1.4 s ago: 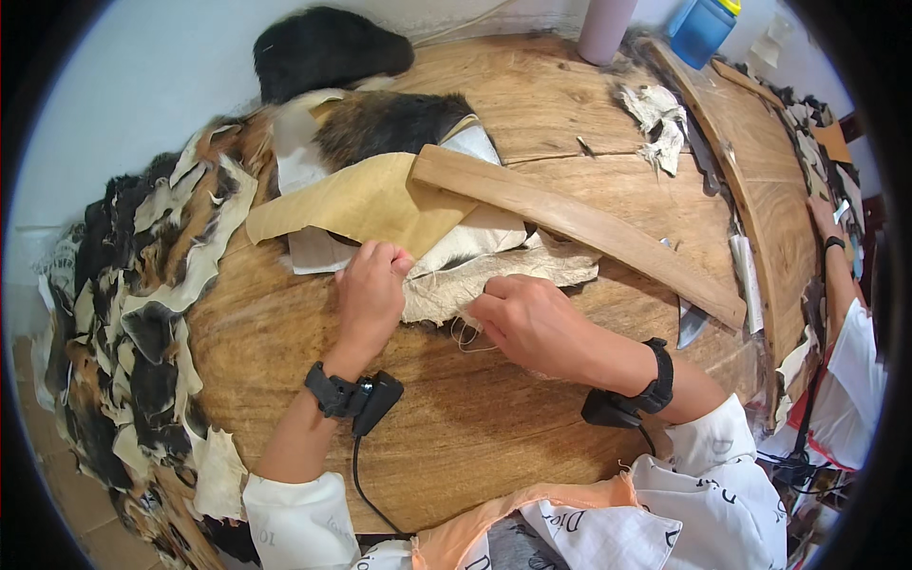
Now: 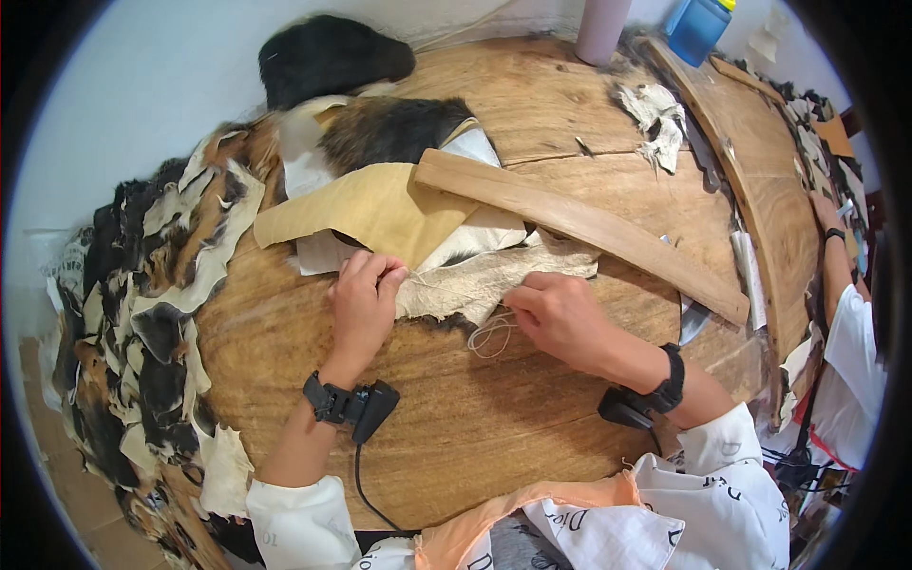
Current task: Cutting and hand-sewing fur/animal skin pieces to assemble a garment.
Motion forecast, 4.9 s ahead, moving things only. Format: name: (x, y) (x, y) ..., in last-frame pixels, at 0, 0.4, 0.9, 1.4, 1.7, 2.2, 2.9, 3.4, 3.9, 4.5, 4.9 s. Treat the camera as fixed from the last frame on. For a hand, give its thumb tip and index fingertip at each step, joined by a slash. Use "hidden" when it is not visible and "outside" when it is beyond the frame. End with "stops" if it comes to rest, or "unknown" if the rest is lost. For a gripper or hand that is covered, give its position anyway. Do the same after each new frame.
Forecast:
long flat wooden slat: (587, 225) (587, 225) (587, 225) (587, 225) (587, 225) (664, 190) (682, 196) stops
metal fur knife with wide blade: (690, 313) (690, 313) (690, 313) (690, 313) (690, 313) (690, 313) (690, 313) (690, 313) (690, 313) (680, 281) (693, 283)
yellow and white pattern template: (388, 209) (388, 209) (388, 209) (388, 209) (388, 209) (388, 209) (388, 209) (388, 209) (388, 209) (388, 200) (464, 275)
needle with white thread: (492, 335) (528, 362) (574, 332) (731, 242) (765, 217) hidden hidden hidden hidden hidden hidden
cream fur hide piece: (470, 288) (479, 275) (479, 275) (479, 275) (479, 275) (479, 275) (524, 274) (527, 277) (530, 273) (557, 277) (557, 277)
left hand: (402, 271)/(399, 273) (392, 275)/(388, 271) (431, 277)/(431, 286) (431, 268)/(432, 286) (470, 253)/(464, 241) (496, 289)/(500, 245) (505, 287)/(505, 240) (503, 291)/(508, 246) (493, 287)/(502, 256) (307, 198)/(310, 180) (457, 401)/(452, 392)
right hand: (518, 314)/(516, 308) (566, 376)/(556, 372) (606, 330)/(587, 325) (747, 255)/(742, 251) (738, 248)/(743, 239) (689, 243)/(702, 214) (533, 248)/(542, 241) (534, 250)/(545, 244) (532, 232)/(537, 224) (672, 291)/(688, 273) (686, 285)/(691, 273)

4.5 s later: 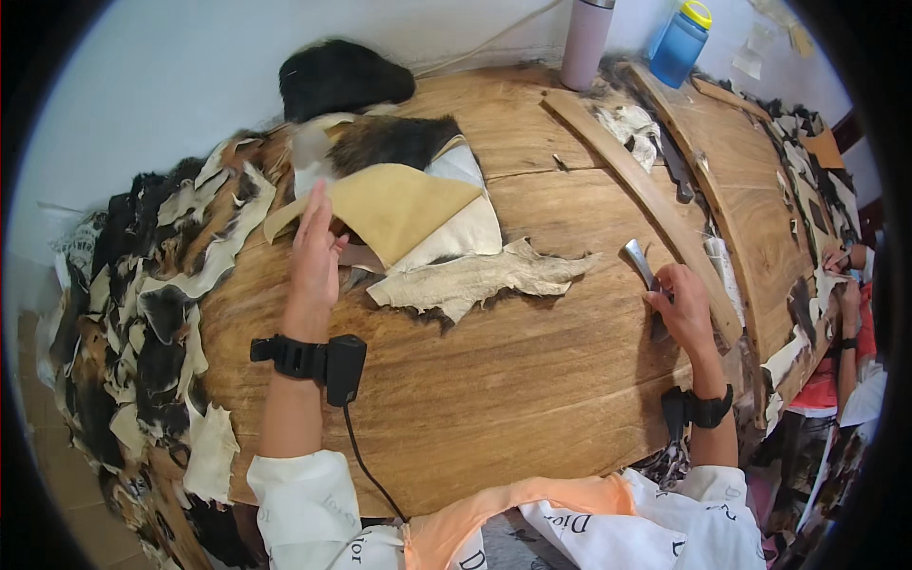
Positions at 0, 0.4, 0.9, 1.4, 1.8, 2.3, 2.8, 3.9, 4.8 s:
metal fur knife with wide blade: (651, 282) (661, 282) (476, 399) (459, 265) (461, 268) (467, 276) (470, 269) (438, 259) (423, 268)
yellow and white pattern template: (388, 208) (451, 272) (451, 265) (458, 229) stops
cream fur hide piece: (463, 282) (463, 282) (463, 282) (510, 281) (510, 283) hidden hidden (405, 294) (402, 296)
tapered cream hide offcut: hidden hidden hidden hidden hidden hidden (532, 360) (587, 273) (587, 273)
left hand: (319, 198)/(321, 185) (438, 383)/(433, 376) (515, 381)/(525, 343) (482, 265)/(480, 271) (487, 269)/(483, 275) (490, 276)/(482, 281) (493, 266)/(488, 266) (393, 294)/(386, 295) (389, 291)/(391, 285)
right hand: (648, 296)/(662, 279) (659, 287)/(664, 277) (485, 409)/(485, 375) (512, 250)/(518, 243) (508, 251)/(513, 248) (518, 267)/(519, 265) (551, 353)/(550, 353) (421, 257)/(404, 261) (409, 271)/(404, 274)

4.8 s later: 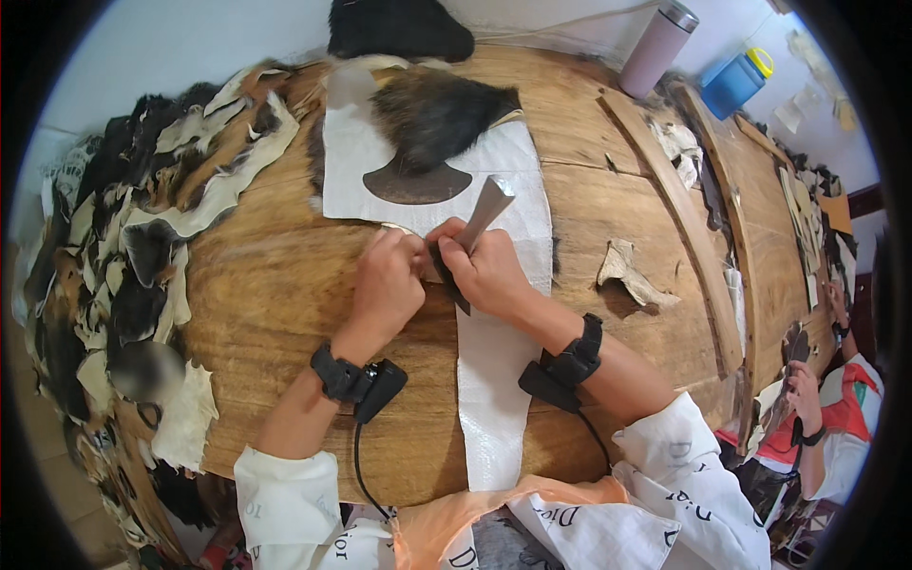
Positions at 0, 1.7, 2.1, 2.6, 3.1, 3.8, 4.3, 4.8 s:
long flat wooden slat: (684, 218) (644, 209) (618, 245) (632, 265) stops
metal fur knife with wide blade: (467, 239) (703, 288) (689, 301) (690, 320) (718, 321) (675, 310) (779, 268) (621, 157)
cream fur hide piece: (428, 265) (541, 257) stops
left hand: (416, 257)/(420, 251) (612, 419)/(621, 399) (533, 256)/(534, 211) (549, 272)/(554, 224) (548, 275)/(560, 224) (545, 274)/(558, 225) (529, 270)/(530, 223) (507, 325)/(507, 311)
right hand: (447, 240)/(437, 242) (699, 298)/(702, 262) (679, 308)/(681, 291) (694, 310)/(694, 301) (732, 294)/(714, 289) (701, 303)/(699, 306) (793, 258)/(788, 260) (613, 153)/(577, 166)

